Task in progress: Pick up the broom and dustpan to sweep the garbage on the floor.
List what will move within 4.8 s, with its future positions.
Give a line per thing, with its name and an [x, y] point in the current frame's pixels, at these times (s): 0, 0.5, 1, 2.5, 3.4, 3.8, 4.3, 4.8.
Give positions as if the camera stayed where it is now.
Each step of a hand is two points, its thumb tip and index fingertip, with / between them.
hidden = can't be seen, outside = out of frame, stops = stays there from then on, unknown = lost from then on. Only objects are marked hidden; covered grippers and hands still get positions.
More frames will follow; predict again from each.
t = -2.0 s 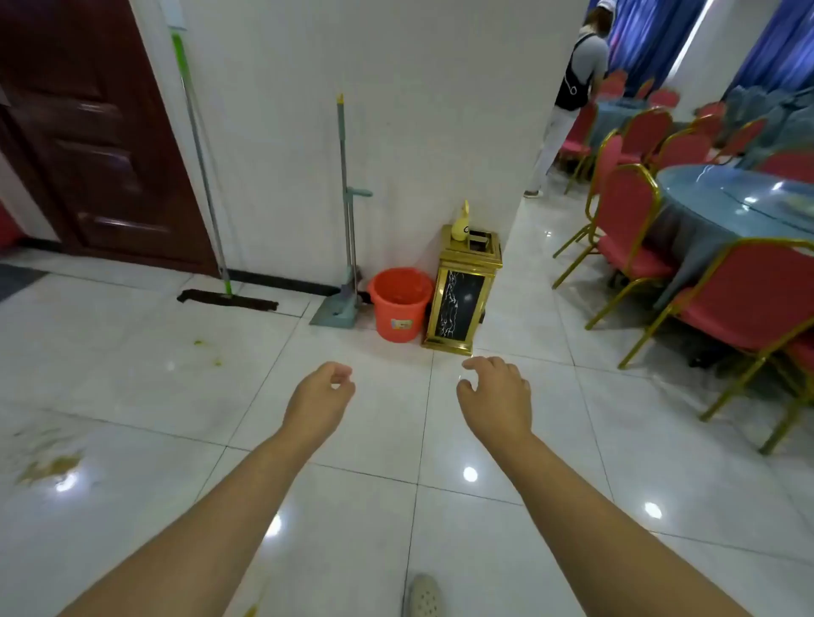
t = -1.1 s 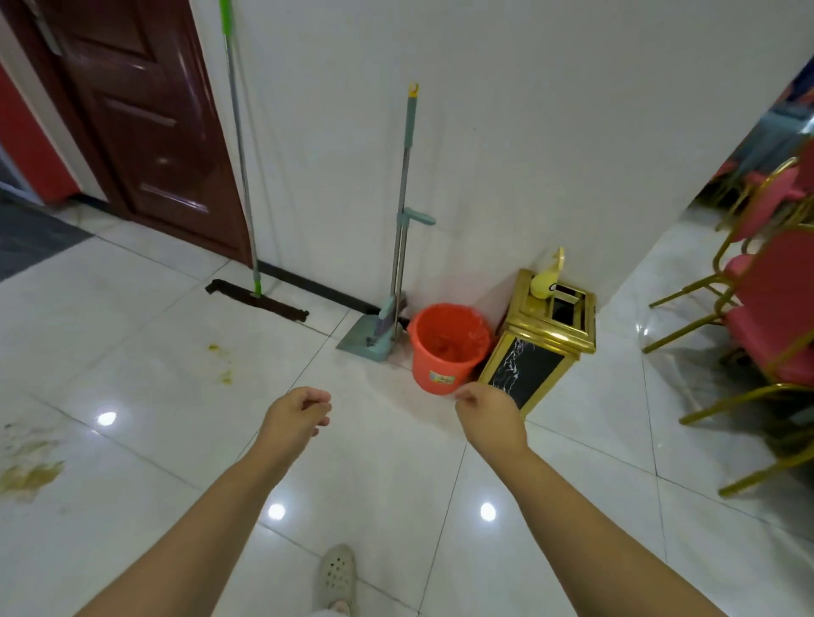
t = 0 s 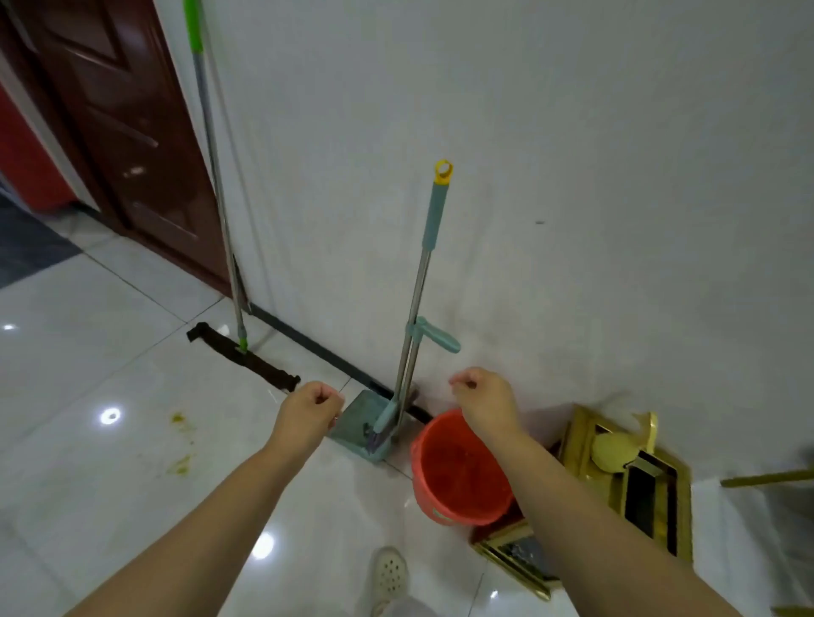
teal broom with yellow-tipped handle: [415, 312] [415, 312] [384, 311] [114, 366] [20, 439] outside outside outside
teal long-handled dustpan: [366, 421] [366, 421] [366, 421] outside outside outside outside outside
left hand: [336, 400]/[339, 407] [354, 354]/[362, 356] [347, 348]/[354, 348] [7, 440]/[30, 456] outside outside outside unknown
right hand: [458, 383]/[448, 381] [423, 271]/[429, 256] [369, 251]/[379, 261] outside outside outside outside outside

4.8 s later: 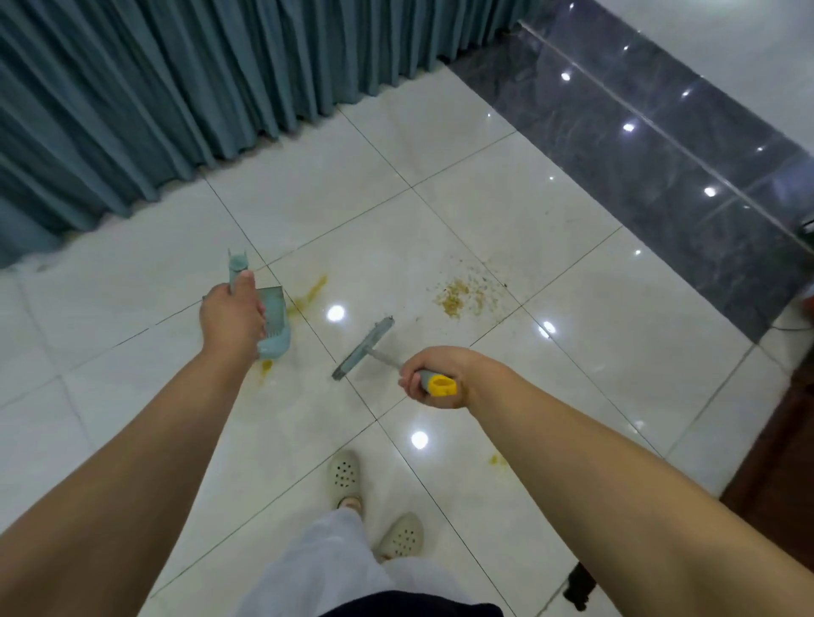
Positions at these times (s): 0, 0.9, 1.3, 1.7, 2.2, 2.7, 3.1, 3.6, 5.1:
teal broom with yellow-tipped handle: [392, 363] [412, 315] [415, 302] [414, 286] [525, 265] [493, 309] [489, 326] [524, 327] [505, 497]
teal long-handled dustpan: [267, 319] [245, 263] [274, 252] [317, 246] [406, 232] [424, 222] [407, 240] [394, 276] [405, 447]
left hand: [242, 269]/[257, 299] [217, 222]/[230, 246] [248, 214]/[260, 237] [292, 215]/[305, 234] [379, 203]/[390, 217] [401, 193]/[410, 210] [386, 209]/[392, 227] [364, 245]/[375, 265] [366, 421]/[380, 441]
right hand: [404, 382]/[401, 380] [429, 325]/[425, 327] [434, 317]/[430, 319] [431, 295]/[426, 298] [543, 277]/[538, 278] [519, 324]/[523, 328] [516, 339]/[519, 341] [549, 346]/[547, 351] [552, 508]/[549, 517]

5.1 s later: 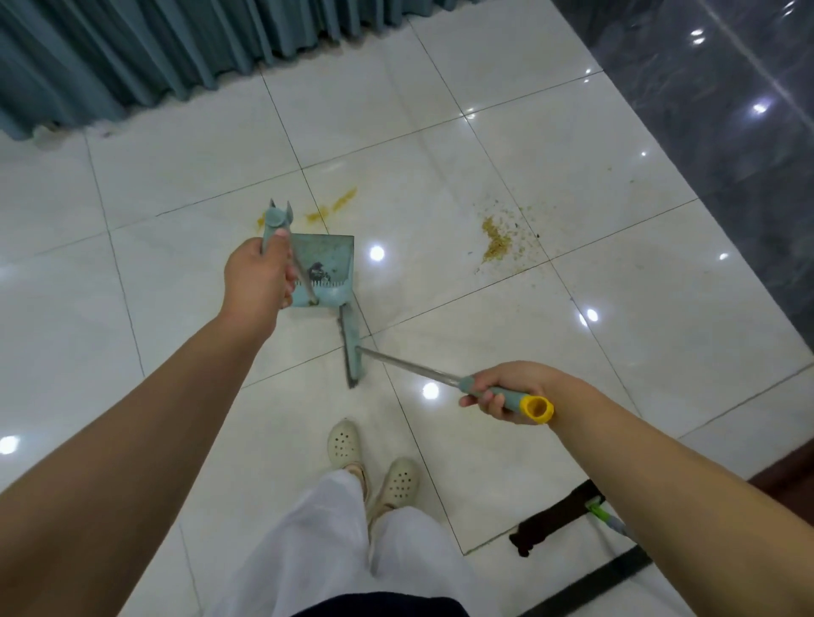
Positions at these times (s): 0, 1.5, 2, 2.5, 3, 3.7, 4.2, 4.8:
teal broom with yellow-tipped handle: [426, 373] [482, 314] [418, 324] [325, 464] [161, 616] [212, 433] [266, 402] [298, 300]
teal long-handled dustpan: [315, 270] [375, 179] [392, 126] [381, 196] [310, 281] [304, 276] [351, 211] [367, 179]
left hand: [278, 230]/[289, 253] [369, 131]/[367, 155] [418, 114]/[409, 137] [417, 233]/[412, 250] [332, 316]/[319, 329] [331, 287]/[302, 294] [371, 223]/[344, 226] [387, 171]/[363, 179]
right hand: [472, 394]/[465, 401] [509, 356]/[503, 345] [420, 361]/[418, 369] [280, 521]/[275, 527] outside [190, 433]/[181, 430] [238, 405]/[226, 402] [274, 291]/[266, 287]

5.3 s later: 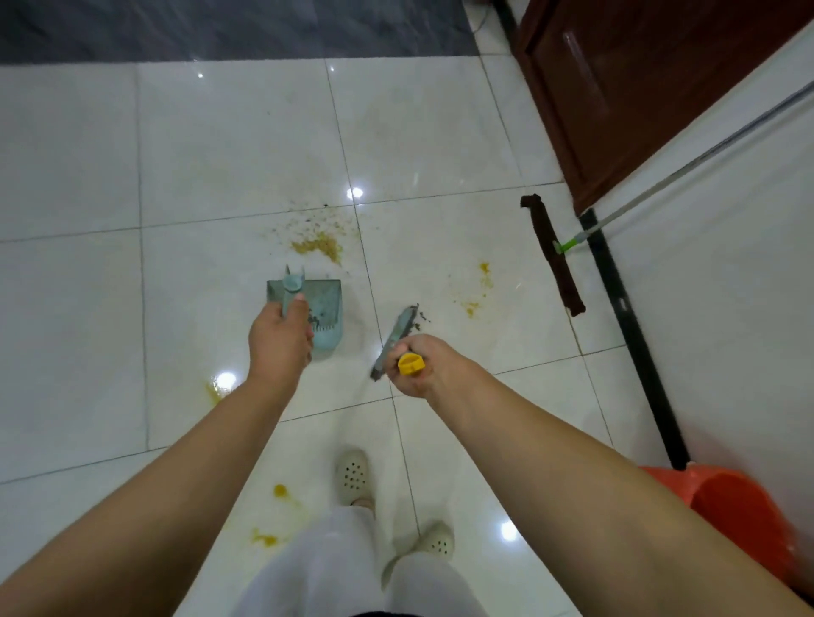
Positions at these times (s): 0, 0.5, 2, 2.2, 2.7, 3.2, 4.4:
teal broom with yellow-tipped handle: [401, 343] [366, 298] [400, 111] [385, 112] [326, 95] [342, 73] [320, 61]
teal long-handled dustpan: [309, 312] [198, 292] [232, 39] [224, 24] [196, 20] outside outside
left hand: [296, 294]/[304, 318] [204, 270]/[219, 296] [214, 19]/[228, 38] [199, 3]/[213, 21] outside/[198, 19] outside outside
right hand: [398, 358]/[400, 346] [382, 302]/[383, 296] [414, 118]/[412, 111] [397, 120]/[392, 109] [334, 107]/[330, 94] [354, 91]/[351, 89] [330, 83]/[328, 82]

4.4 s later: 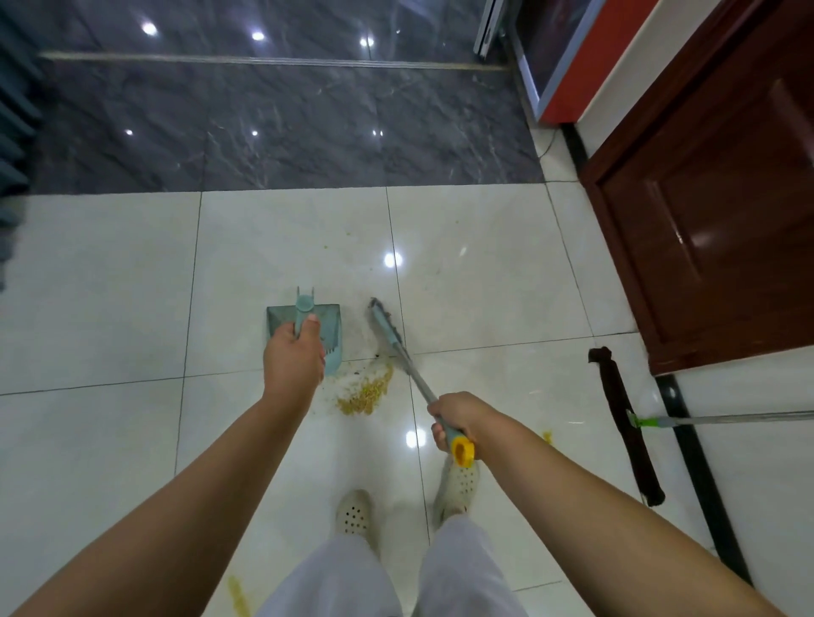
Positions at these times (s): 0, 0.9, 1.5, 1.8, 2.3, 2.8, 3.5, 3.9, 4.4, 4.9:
teal broom with yellow-tipped handle: [420, 383] [538, 259] [464, 304] [483, 276] [565, 202] [561, 132] [478, 179] [467, 208] [476, 140] [430, 107]
teal long-handled dustpan: [308, 333] [416, 270] [378, 268] [353, 247] [410, 186] [444, 126] [428, 151] [396, 191] [360, 208] [342, 168]
left hand: [309, 313]/[318, 336] [397, 264]/[407, 278] [359, 257]/[373, 269] [349, 226]/[362, 243] [390, 164]/[396, 180] [424, 120]/[432, 134] [399, 145]/[413, 156] [361, 181]/[384, 194] [332, 201]/[357, 212] [331, 168]/[355, 177]
right hand: [430, 412]/[430, 419] [539, 285]/[540, 282] [487, 319]/[492, 320] [505, 292]/[511, 293] [579, 209]/[583, 207] [564, 136]/[568, 128] [490, 195]/[486, 205] [486, 217]/[491, 220] [488, 145]/[493, 143] [440, 114]/[438, 119]

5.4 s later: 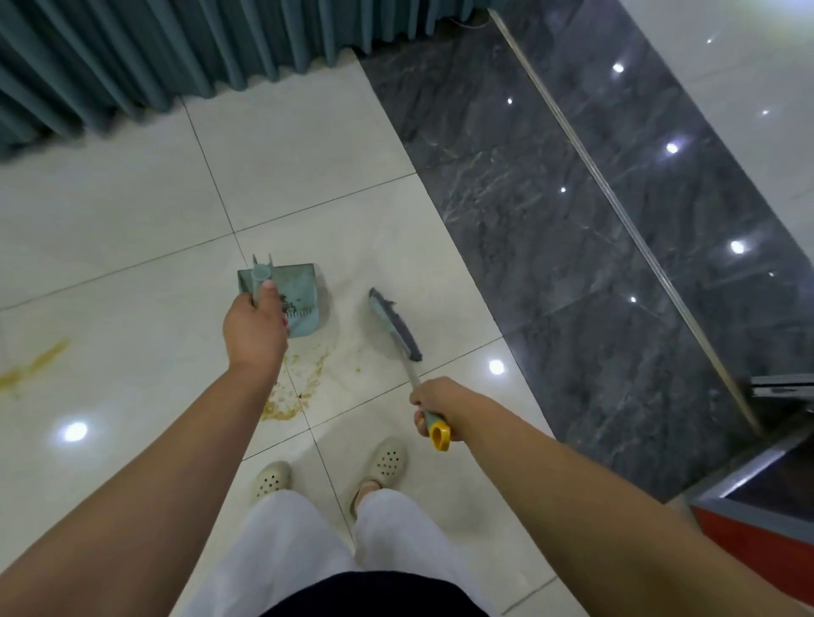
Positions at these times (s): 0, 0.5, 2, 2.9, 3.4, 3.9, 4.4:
teal broom with yellow-tipped handle: [411, 373] [428, 315] [341, 366] [284, 373] [349, 435] [248, 496] [263, 432]
teal long-handled dustpan: [282, 296] [224, 280] [61, 258] [54, 271] [49, 335] [34, 472] [6, 452]
left hand: [263, 278]/[276, 310] [215, 271]/[232, 301] [73, 259]/[86, 290] [65, 267]/[79, 298] [53, 336]/[73, 367] [43, 470]/[69, 496] [26, 445]/[59, 467]
right hand: [416, 401]/[416, 401] [436, 338]/[434, 337] [359, 393]/[359, 404] [306, 403]/[305, 412] [352, 455]/[348, 462] [252, 528]/[242, 538] [264, 469]/[266, 464]

